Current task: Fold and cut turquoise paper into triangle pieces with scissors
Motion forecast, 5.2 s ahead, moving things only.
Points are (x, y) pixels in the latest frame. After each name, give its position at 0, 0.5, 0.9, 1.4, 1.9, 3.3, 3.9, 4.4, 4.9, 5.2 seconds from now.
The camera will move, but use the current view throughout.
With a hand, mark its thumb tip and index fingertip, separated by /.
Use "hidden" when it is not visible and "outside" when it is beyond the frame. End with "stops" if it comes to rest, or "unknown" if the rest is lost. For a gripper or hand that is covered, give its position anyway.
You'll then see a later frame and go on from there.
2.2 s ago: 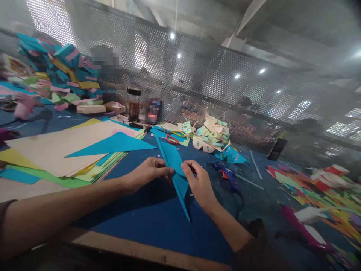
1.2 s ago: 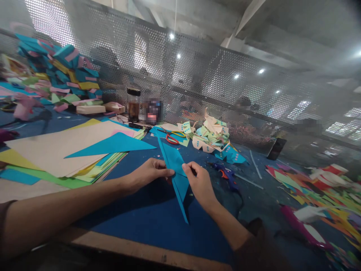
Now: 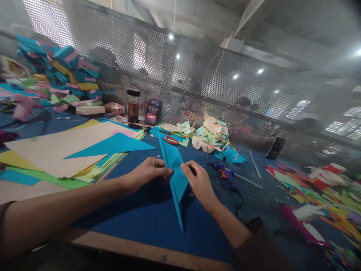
folded turquoise paper: (175, 172) (176, 176) (177, 179) (178, 181) (178, 182) (178, 182) (177, 176) (176, 174) (174, 170) (174, 170)
left hand: (176, 173)/(168, 179) (177, 177)/(169, 184) (178, 182)/(169, 186) (178, 183)/(169, 190) (177, 185)/(168, 193) (177, 184)/(168, 192) (175, 179)/(168, 186) (175, 177)/(165, 181) (174, 172)/(166, 177) (173, 171)/(166, 176)
right hand: (182, 164)/(185, 174) (181, 165)/(188, 178) (181, 165)/(190, 178) (183, 164)/(187, 177) (185, 163)/(189, 176) (186, 163)/(194, 178) (181, 166)/(190, 178) (181, 166)/(194, 179) (180, 167)/(191, 181) (180, 168)/(194, 180)

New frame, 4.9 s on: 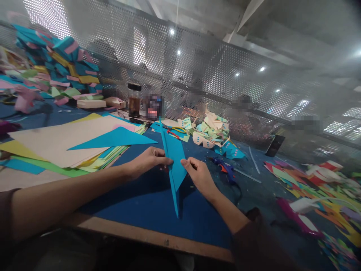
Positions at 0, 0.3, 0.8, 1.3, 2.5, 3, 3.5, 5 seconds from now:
folded turquoise paper: (176, 162) (176, 162) (175, 159) (174, 160) (177, 169) (172, 171) stops
left hand: (175, 164)/(168, 169) (174, 163)/(167, 168) (174, 160)/(168, 165) (173, 162)/(165, 165) (167, 162)/(169, 161) (166, 163)/(171, 169) (168, 174)/(171, 168) (163, 175)/(170, 168)
right hand: (181, 159)/(192, 173) (181, 160)/(195, 172) (186, 166)/(188, 171) (189, 159)/(185, 165) (182, 169)/(193, 182) (176, 175)/(178, 176) (175, 177)/(178, 175) (183, 178)/(177, 174)

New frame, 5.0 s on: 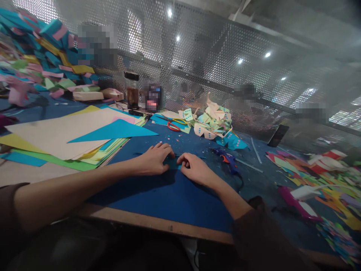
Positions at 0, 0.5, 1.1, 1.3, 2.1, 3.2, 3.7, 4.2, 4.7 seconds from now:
folded turquoise paper: (174, 163) (172, 164) (172, 163) (173, 164) (175, 162) (172, 166) (171, 162) (171, 150) (170, 152)
left hand: (164, 166)/(172, 159) (160, 167)/(172, 158) (157, 167)/(172, 159) (157, 167)/(172, 159) (167, 156)/(173, 152) (172, 159)/(169, 160) (171, 155)/(167, 159) (173, 145)/(169, 148) (171, 149)/(171, 147)
right hand: (184, 168)/(178, 165) (188, 168)/(179, 166) (190, 170)/(178, 166) (189, 162)/(181, 161) (186, 154)/(184, 155) (181, 156)/(180, 156) (184, 153)/(182, 151) (183, 149)/(186, 155) (184, 148)/(187, 158)

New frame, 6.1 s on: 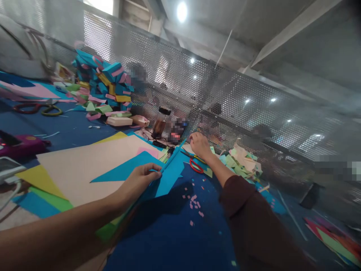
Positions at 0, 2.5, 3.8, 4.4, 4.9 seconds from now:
folded turquoise paper: (166, 175) hidden (196, 194) stops
red and yellow handled scissors: (195, 162) (253, 215) (229, 239) stops
right hand: (193, 140)/(190, 139) (250, 223)/(236, 217) (224, 252)/(226, 256) stops

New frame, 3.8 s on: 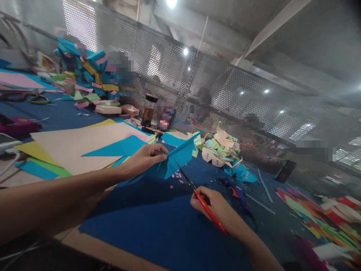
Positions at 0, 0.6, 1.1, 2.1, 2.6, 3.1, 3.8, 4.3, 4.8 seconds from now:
right hand: (191, 201)/(194, 205) (191, 204)/(194, 207) (191, 203)/(194, 206) (191, 201)/(195, 206) (191, 202)/(196, 207) (192, 202)/(200, 207) (191, 202)/(202, 208) stops

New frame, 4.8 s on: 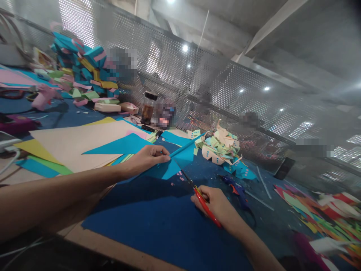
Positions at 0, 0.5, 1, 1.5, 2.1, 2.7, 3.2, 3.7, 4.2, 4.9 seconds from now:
folded turquoise paper: (171, 163) (171, 164) (171, 163) (171, 158) (166, 149) (164, 147) (166, 149) (174, 177) (177, 193) (170, 199)
red and yellow handled scissors: (196, 191) (196, 192) (196, 192) (197, 191) (204, 178) (184, 150) stops
left hand: (172, 158)/(168, 161) (172, 159)/(167, 161) (171, 158)/(167, 160) (170, 154)/(165, 157) (166, 144)/(161, 147) (164, 143)/(160, 147) (165, 146)/(161, 150) (172, 173)/(166, 175) (179, 186)/(177, 184) (174, 190)/(174, 190)
right hand: (193, 200)/(203, 205) (193, 198)/(203, 204) (195, 200)/(196, 204) (199, 201)/(195, 199) (201, 183)/(204, 184) (182, 148)/(186, 149) (182, 145)/(184, 147) (228, 158)/(226, 156) (186, 207)/(184, 198) (181, 208)/(182, 208)

